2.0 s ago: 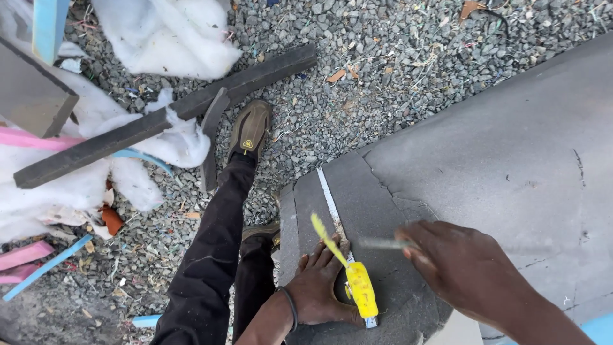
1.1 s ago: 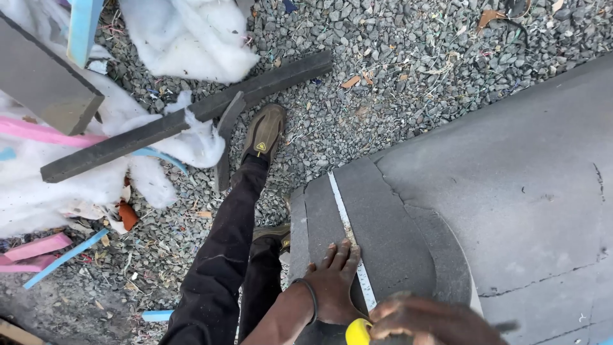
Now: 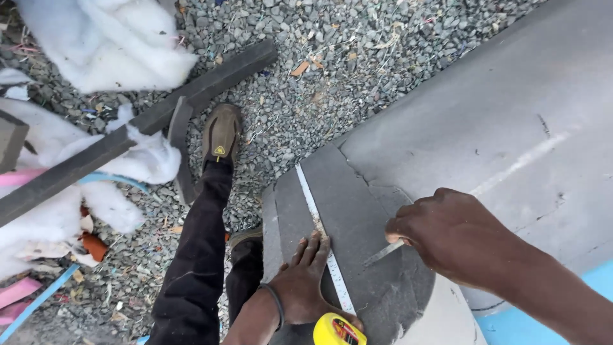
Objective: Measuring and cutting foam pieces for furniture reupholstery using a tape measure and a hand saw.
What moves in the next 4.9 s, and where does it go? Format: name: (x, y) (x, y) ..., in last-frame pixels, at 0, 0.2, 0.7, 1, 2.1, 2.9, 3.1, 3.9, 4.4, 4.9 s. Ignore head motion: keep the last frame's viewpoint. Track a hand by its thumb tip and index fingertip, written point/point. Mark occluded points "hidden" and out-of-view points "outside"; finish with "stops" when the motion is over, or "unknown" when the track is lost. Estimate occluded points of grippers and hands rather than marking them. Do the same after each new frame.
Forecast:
yellow tape measure: (338, 331) (338, 331) (338, 329) (338, 328) (309, 284) (300, 298) (303, 294) (297, 343) (294, 342) (267, 312)
thin metal saw blade: (471, 195) (447, 195) (431, 198) (432, 200) (429, 204) (450, 185) (397, 205) (467, 169) (477, 309) (451, 338)
left hand: (356, 323)/(327, 235) (355, 322)/(327, 235) (349, 319)/(327, 235) (349, 319)/(327, 235) (314, 339)/(315, 251) (302, 337)/(312, 262) (307, 333)/(313, 259) (308, 325)/(314, 272) (315, 311)/(321, 270) (289, 277)/(296, 268)
right hand: (412, 232)/(402, 245) (405, 240)/(379, 247) (394, 255)/(369, 260) (400, 256)/(371, 259) (397, 264)/(364, 261) (408, 254)/(378, 250) (366, 266)/(343, 267) (432, 210)/(404, 215) (480, 317)/(481, 313) (449, 334)/(450, 331)

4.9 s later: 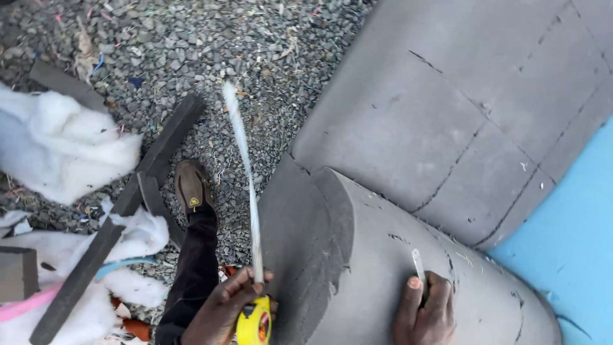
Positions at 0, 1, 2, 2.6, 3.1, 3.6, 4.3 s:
yellow tape measure: (254, 322) (274, 301) outside outside outside outside outside
thin metal saw blade: (422, 283) (425, 309) (404, 333) outside outside outside outside
left hand: (262, 286)/(273, 276) (293, 255)/(297, 261) outside outside outside outside outside
right hand: (416, 280)/(423, 277) (404, 273)/(407, 267) (399, 290)/(402, 288) outside outside outside outside

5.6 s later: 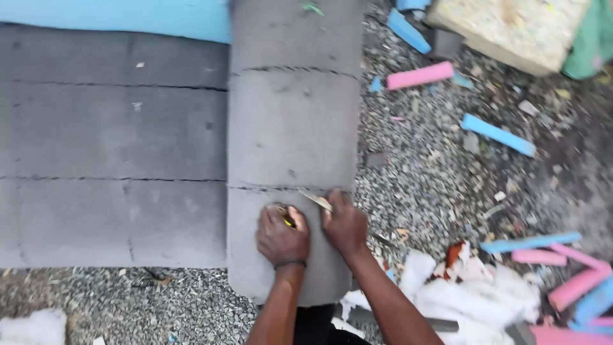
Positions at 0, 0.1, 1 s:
yellow tape measure: (286, 218) (287, 217) (280, 189)
thin metal saw blade: (330, 208) (334, 208) (405, 300)
left hand: (291, 208)/(282, 215) (291, 207)/(282, 213) (290, 194)/(277, 193)
right hand: (323, 205)/(330, 202) (325, 205)/(330, 195) (396, 300)/(397, 295)

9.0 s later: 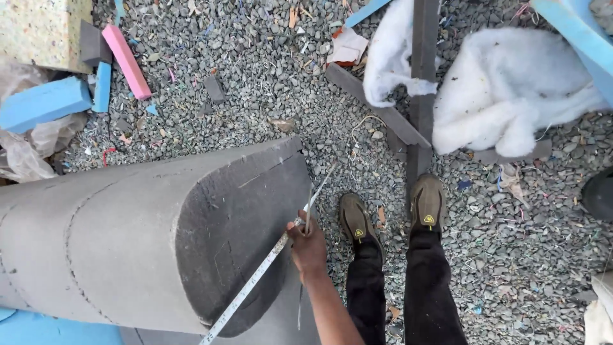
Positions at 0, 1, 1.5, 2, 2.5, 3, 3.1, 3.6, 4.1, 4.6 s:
yellow tape measure: (251, 284) (271, 287) (263, 284) (192, 288) (195, 276) (202, 273) (202, 274) (191, 271) outside (158, 331)
thin metal saw blade: (306, 244) (302, 262) (315, 281) (366, 294) (336, 273) (318, 281) (318, 278) (303, 292) (298, 290) (294, 310)
right hand: (291, 222)/(301, 214) (287, 242)/(289, 232) (299, 228)/(300, 226) (372, 248)/(347, 249) (326, 267)/(323, 253) (312, 280)/(299, 263) (311, 279)/(298, 262) (294, 292)/(286, 273) (289, 294)/(281, 274) (287, 309)/(274, 286)

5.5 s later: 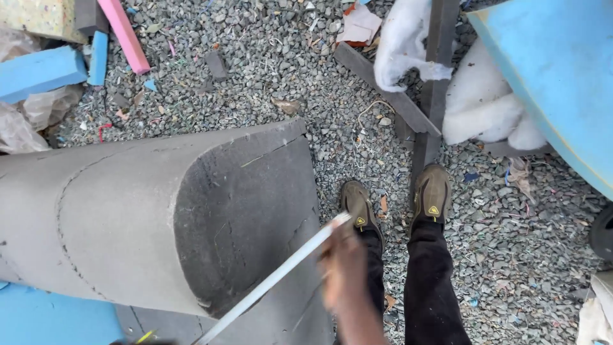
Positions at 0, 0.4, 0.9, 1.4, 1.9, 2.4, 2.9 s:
yellow tape measure: (263, 287) (244, 278) (244, 252) (243, 253) (249, 243) (257, 234) (250, 220)
thin metal saw blade: (330, 273) (308, 256) (305, 231) (302, 231) (298, 221) (299, 215) (309, 214)
right hand: (333, 226)/(325, 236) (297, 213)/(304, 223) (289, 202)/(299, 198) (286, 195)/(294, 195) (290, 191)/(288, 189) (288, 189)/(289, 186) (310, 182)/(297, 198)

